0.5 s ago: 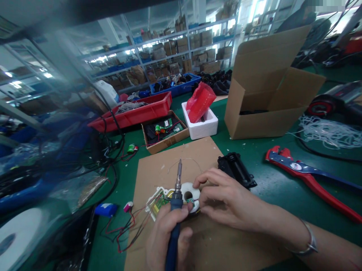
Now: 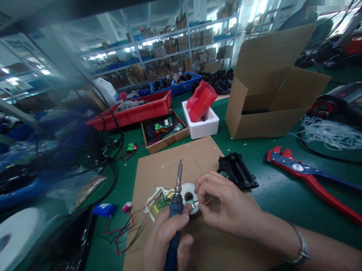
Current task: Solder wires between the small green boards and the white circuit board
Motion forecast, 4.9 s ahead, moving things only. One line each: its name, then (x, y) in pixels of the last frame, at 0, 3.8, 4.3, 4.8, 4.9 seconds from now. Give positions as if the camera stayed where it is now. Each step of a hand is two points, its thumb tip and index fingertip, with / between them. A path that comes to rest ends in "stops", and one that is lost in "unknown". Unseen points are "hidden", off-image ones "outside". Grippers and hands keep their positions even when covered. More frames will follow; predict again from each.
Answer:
blue-handled soldering iron: (176, 207) hidden hidden (156, 202) (163, 202)

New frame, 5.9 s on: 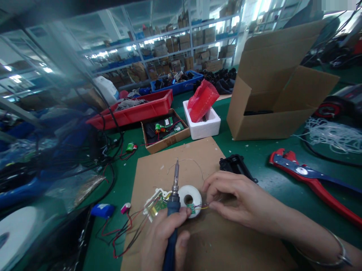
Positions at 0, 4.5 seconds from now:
blue-handled soldering iron: (174, 205) (160, 209)
left hand: (181, 231)/(184, 214) (165, 237)/(172, 219)
right hand: (212, 203)/(210, 208) (203, 210)/(204, 220)

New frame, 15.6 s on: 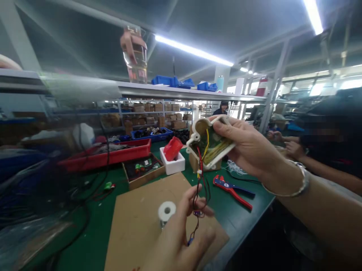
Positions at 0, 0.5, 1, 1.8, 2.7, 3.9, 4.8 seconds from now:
white-framed circuit board with wires: (212, 142) (169, 178) (168, 193) (171, 195) stops
blue battery pack: (190, 221) (146, 209) (131, 204) stops
left hand: (211, 227)/(200, 192) (144, 171)/(145, 177) (158, 187)/(162, 184) (162, 184)/(162, 182) (161, 183)/(162, 189) (174, 180)/(173, 187) (174, 182)/(173, 190)
right hand: (211, 121)/(209, 124) (173, 171)/(174, 163) (174, 191)/(172, 192) (174, 186)/(174, 189) (172, 185)/(170, 191) (173, 180)/(173, 182) (175, 182)/(175, 185)

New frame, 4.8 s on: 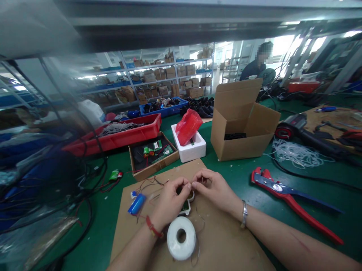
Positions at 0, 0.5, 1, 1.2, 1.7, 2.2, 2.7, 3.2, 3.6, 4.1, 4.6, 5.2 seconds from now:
red and blue wire stripper: (286, 193) (286, 193) (286, 193) (286, 193) (286, 193) (286, 193) (286, 193) (286, 193) (286, 193) (286, 193) (286, 194) (208, 182)
left hand: (191, 183)/(190, 193) (191, 183)/(191, 186) (189, 182)/(188, 189) (190, 184)/(190, 185) (187, 181)/(186, 188) (191, 184)/(190, 189) (190, 184)/(189, 190) (187, 180)/(185, 185) (188, 182)/(187, 187) (191, 182)/(190, 187) (189, 183)/(188, 187) (185, 182)/(186, 186)
right hand: (193, 182)/(193, 185) (192, 180)/(193, 184) (191, 182)/(190, 183) (192, 181)/(193, 184) (192, 181)/(189, 180) (193, 181)/(193, 186) (192, 182)/(193, 189) (194, 182)/(187, 180) (190, 186)/(188, 185) (192, 179)/(193, 184) (295, 211)/(300, 189) (217, 180)/(206, 195)

